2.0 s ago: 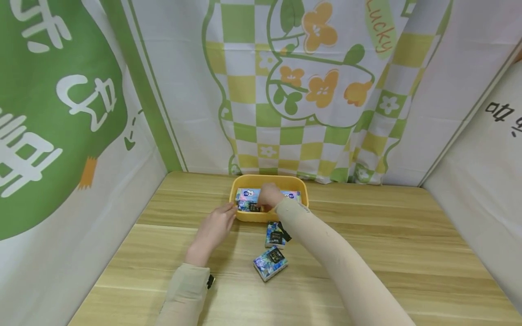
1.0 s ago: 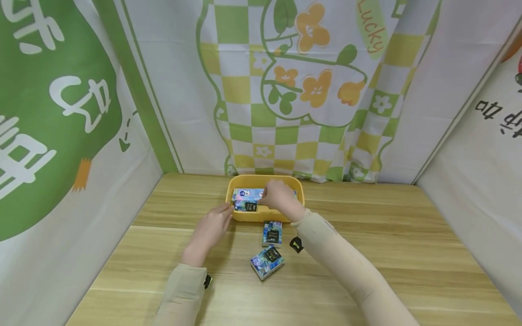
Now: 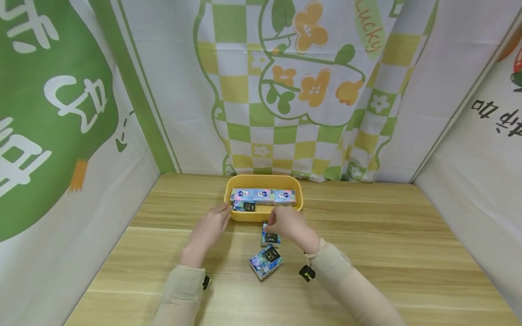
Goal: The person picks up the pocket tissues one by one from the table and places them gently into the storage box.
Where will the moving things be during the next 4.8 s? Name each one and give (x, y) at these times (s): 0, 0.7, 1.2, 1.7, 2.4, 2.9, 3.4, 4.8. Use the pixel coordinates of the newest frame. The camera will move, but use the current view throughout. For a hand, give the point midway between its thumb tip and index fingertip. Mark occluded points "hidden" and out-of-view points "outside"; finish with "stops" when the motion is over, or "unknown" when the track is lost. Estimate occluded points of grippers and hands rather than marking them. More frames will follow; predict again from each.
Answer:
right hand: (261, 227) (264, 244) (263, 254) (263, 258) (262, 257) (262, 258) (263, 259) (262, 255)

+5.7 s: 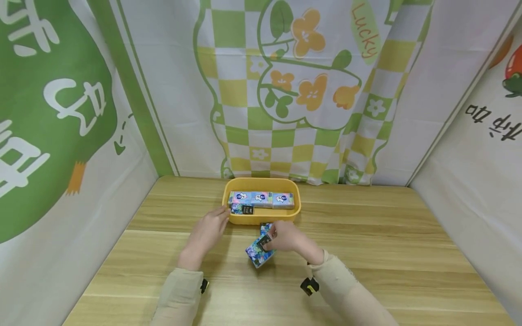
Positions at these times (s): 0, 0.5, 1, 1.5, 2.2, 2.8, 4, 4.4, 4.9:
blue floral tissue pack with black label: (260, 251) (264, 239) (267, 226) (269, 215) (270, 205) (271, 201) (267, 206) stops
right hand: (261, 243) (264, 231) (267, 221) (268, 209) (269, 202) (271, 198) (265, 205) (263, 207) (262, 210)

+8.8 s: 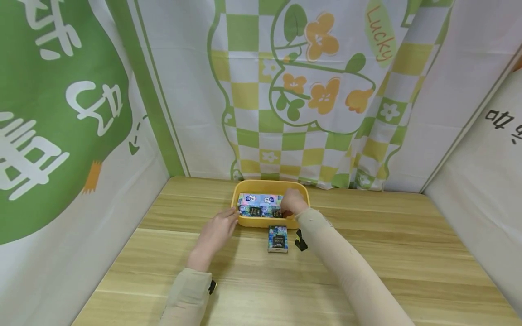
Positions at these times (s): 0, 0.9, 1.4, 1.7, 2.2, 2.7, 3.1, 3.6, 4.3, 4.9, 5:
right hand: (274, 209) (274, 210) (275, 210) (275, 210) (276, 210) (279, 207) (280, 208) (278, 211) (278, 222) (277, 233) (277, 236)

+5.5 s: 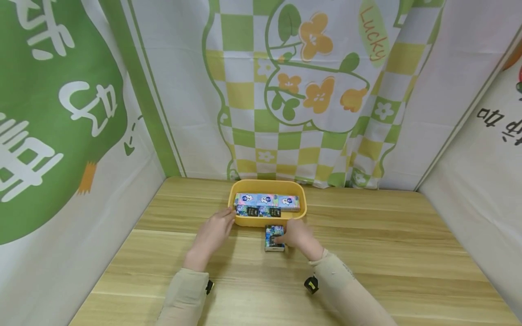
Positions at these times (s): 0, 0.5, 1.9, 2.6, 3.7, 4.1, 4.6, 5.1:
blue floral tissue pack with black label: (275, 238) (275, 239) (273, 239) (272, 240) (279, 227) (284, 217) (289, 208) (291, 206)
right hand: (273, 238) (271, 240) (271, 242) (269, 237) (277, 220) (284, 211) (288, 203) (289, 198)

